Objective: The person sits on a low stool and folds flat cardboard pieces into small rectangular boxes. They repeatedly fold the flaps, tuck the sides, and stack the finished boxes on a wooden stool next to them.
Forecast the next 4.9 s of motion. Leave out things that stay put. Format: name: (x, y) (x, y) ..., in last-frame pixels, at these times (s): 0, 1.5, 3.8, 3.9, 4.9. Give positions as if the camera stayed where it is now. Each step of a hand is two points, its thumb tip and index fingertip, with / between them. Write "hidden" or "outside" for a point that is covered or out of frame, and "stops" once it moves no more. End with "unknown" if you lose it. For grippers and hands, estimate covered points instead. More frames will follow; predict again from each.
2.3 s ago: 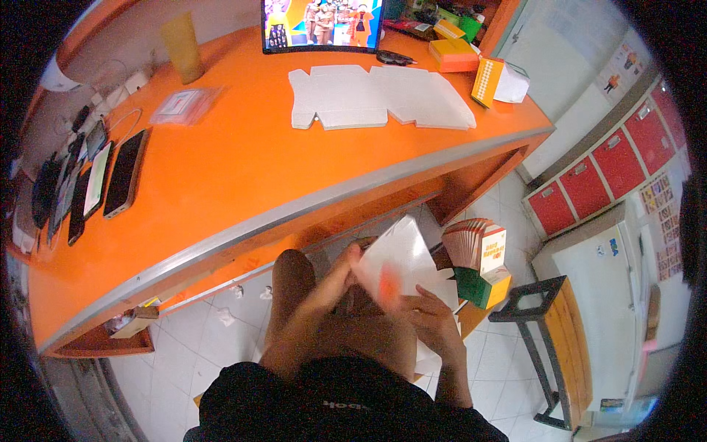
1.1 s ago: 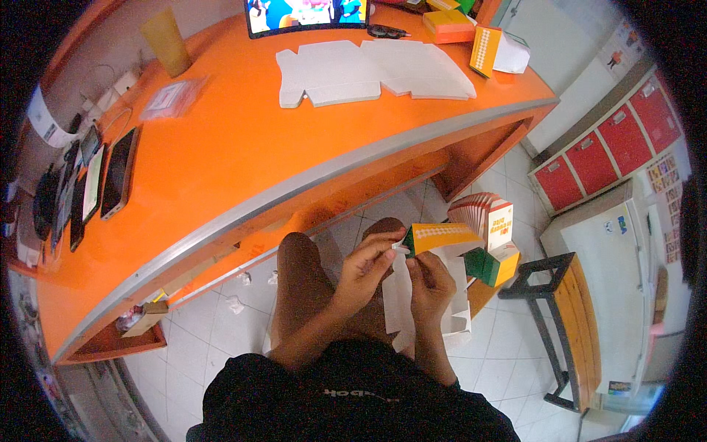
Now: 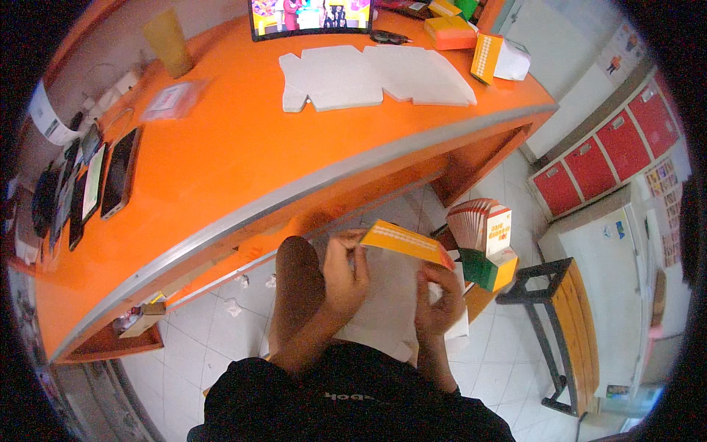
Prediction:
printed cardboard food box: (395, 276) (366, 257) (362, 257) (362, 257) (371, 247)
left hand: (361, 246)/(356, 241) (402, 270)/(403, 257) (400, 279)/(404, 253) (401, 280)/(405, 254) (403, 272)/(404, 259)
right hand: (415, 280)/(427, 267) (413, 275)/(419, 266) (418, 265)/(420, 259) (419, 265)/(420, 258) (423, 271)/(424, 266)

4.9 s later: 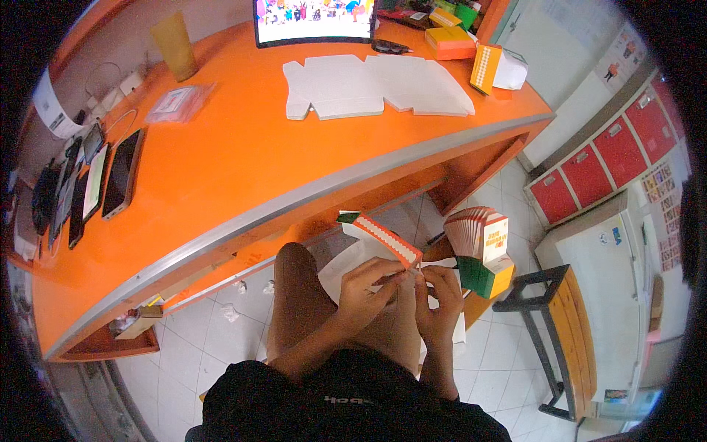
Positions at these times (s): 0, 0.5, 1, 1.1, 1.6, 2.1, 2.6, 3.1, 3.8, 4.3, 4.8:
printed cardboard food box: (370, 254) (368, 256) (378, 252) (386, 253) (380, 240) (402, 309) (403, 270) (420, 265) (432, 255) (441, 259) (378, 268)
left hand: (401, 278)/(402, 266) (405, 281)/(407, 270) (404, 280)/(401, 266) (400, 275)/(395, 266) (395, 264)/(395, 259) (389, 277)/(392, 264) (375, 261)/(376, 256) (404, 275)/(403, 262) (407, 278)/(403, 266) (417, 289)/(414, 257) (356, 224)/(351, 229)
right hand: (420, 278)/(421, 272) (418, 280)/(421, 277) (409, 279)/(413, 268) (407, 276)/(417, 261) (401, 265)/(410, 249) (403, 290)/(403, 281) (434, 259)/(443, 252) (428, 263)/(428, 259) (418, 270)/(419, 266) (412, 274)/(418, 265) (415, 286)/(423, 274)

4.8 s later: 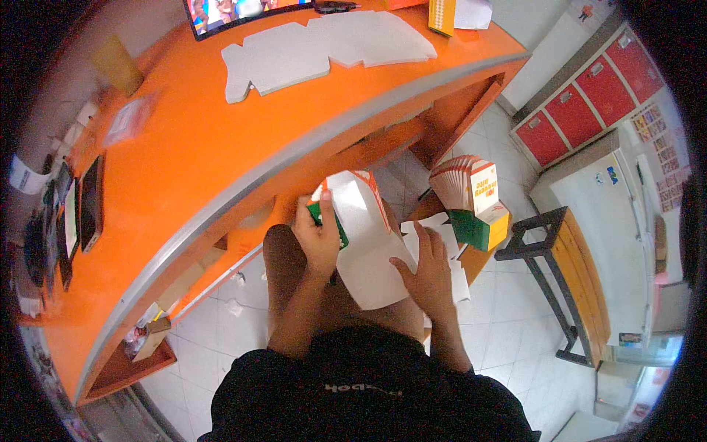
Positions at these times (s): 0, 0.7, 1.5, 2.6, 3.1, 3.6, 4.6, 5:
printed cardboard food box: (362, 238) (471, 64) hidden hidden hidden outside stops
printed cardboard food box: (447, 260) (447, 260) (431, 267) (364, 265) (364, 224) (385, 255) (468, 228) (473, 266)
left hand: (329, 195)/(326, 201) (341, 206)/(354, 217) (380, 240)/(386, 248) (414, 266)/(402, 242) (403, 256)/(396, 237) (396, 254)/(383, 232) (396, 259)/(414, 238) (412, 252)/(412, 234)
right hand: (404, 251)/(411, 236) (485, 71)/(480, 66) (451, 289)/(466, 279) (438, 261)/(442, 256) (431, 264)/(435, 257) (435, 245)/(448, 230) (456, 234)/(456, 225) (426, 257)/(435, 245)

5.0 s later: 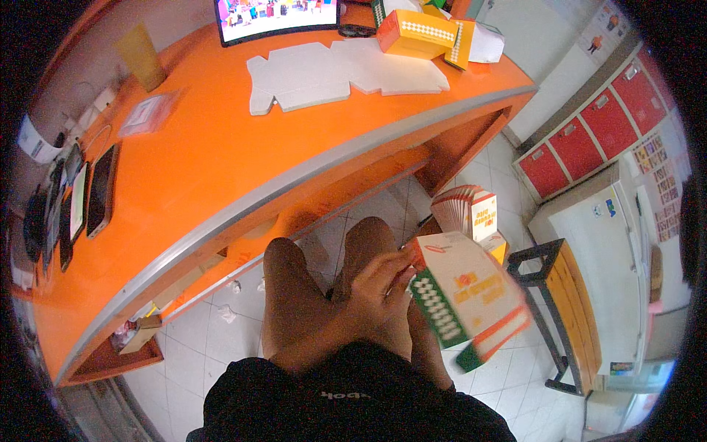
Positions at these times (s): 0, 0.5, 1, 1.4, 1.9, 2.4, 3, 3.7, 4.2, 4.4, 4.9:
printed cardboard food box: (466, 290) (461, 275) (467, 276) (475, 267) (388, 294) (411, 268) (411, 267) (389, 274) (400, 262) (385, 264) (377, 270)
left hand: (409, 273)/(410, 256) (403, 272)/(405, 258) (402, 274)/(407, 259) (402, 271)/(408, 251) (386, 264)/(397, 237) (397, 262)/(397, 230) (390, 264)/(393, 254) (360, 246)/(354, 239) (393, 255)/(384, 242) (387, 255)/(383, 247) (401, 274)/(401, 258)
right hand: (422, 280)/(430, 269) (432, 280)/(442, 267) (434, 276)/(446, 261) (421, 288)/(432, 272) (419, 265)/(420, 248) (402, 264)/(402, 263) (401, 266)/(410, 260) (401, 272)/(415, 256) (420, 252)/(430, 225) (405, 261)/(404, 233) (412, 266)/(414, 257)

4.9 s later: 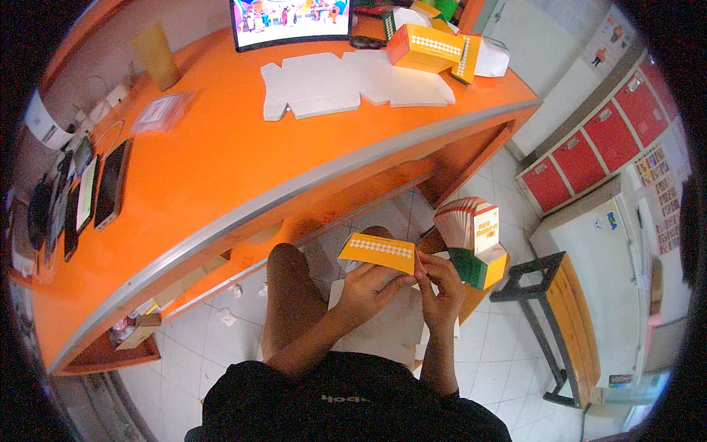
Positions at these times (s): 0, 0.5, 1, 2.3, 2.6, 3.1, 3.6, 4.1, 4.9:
printed cardboard food box: (381, 276) (369, 260) (365, 266) (395, 279) (392, 277) (371, 253) (383, 245) (391, 256) (392, 297)
left hand: (404, 281)/(405, 265) (400, 277)/(400, 261) (401, 271)/(399, 260) (381, 274)/(392, 280) (384, 262)/(383, 254) (385, 272)/(388, 251) (399, 277)/(399, 253) (402, 276)/(398, 255) (367, 254)/(361, 238)
right hand: (415, 274)/(418, 264) (415, 279)/(418, 271) (414, 270)/(416, 265) (426, 265)/(424, 257) (420, 270)/(421, 261) (399, 275)/(403, 261) (402, 269)/(412, 260) (403, 264)/(409, 252) (419, 294)/(418, 289)

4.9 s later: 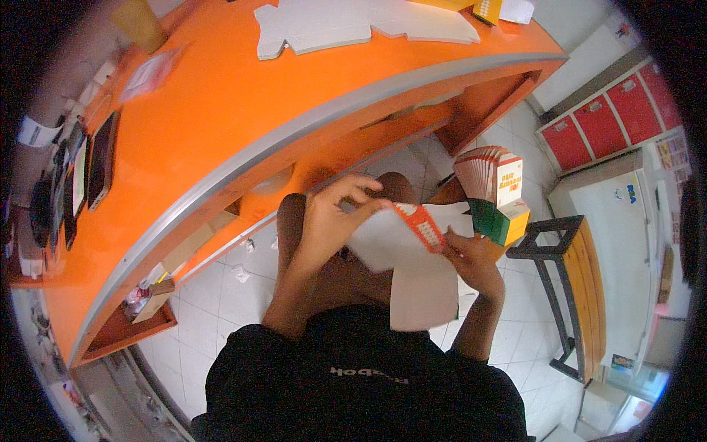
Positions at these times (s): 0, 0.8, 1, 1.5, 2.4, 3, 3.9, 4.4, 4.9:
printed cardboard food box: (411, 252) (431, 223) (434, 217) (440, 206) (438, 209) (413, 196) (400, 238) outside (421, 13)
flat cardboard box blank: (453, 221) (453, 221) (453, 221) (453, 221) (453, 221) (453, 221) (453, 221) (453, 221) (449, 255)
left hand: (384, 204)/(377, 186) (405, 221)/(405, 209) (415, 221)/(414, 209) (417, 224)/(415, 212) (411, 216)/(408, 204) (414, 219)/(408, 198) (384, 192)/(396, 200) (364, 186)/(374, 200) (380, 195)/(387, 206)
right hand: (440, 248)/(438, 242) (436, 211)/(443, 206) (428, 213)/(437, 212) (428, 215)/(435, 208) (423, 216)/(428, 206) (412, 223)/(421, 212) (442, 224)/(446, 213) outside (457, 279)/(481, 270)

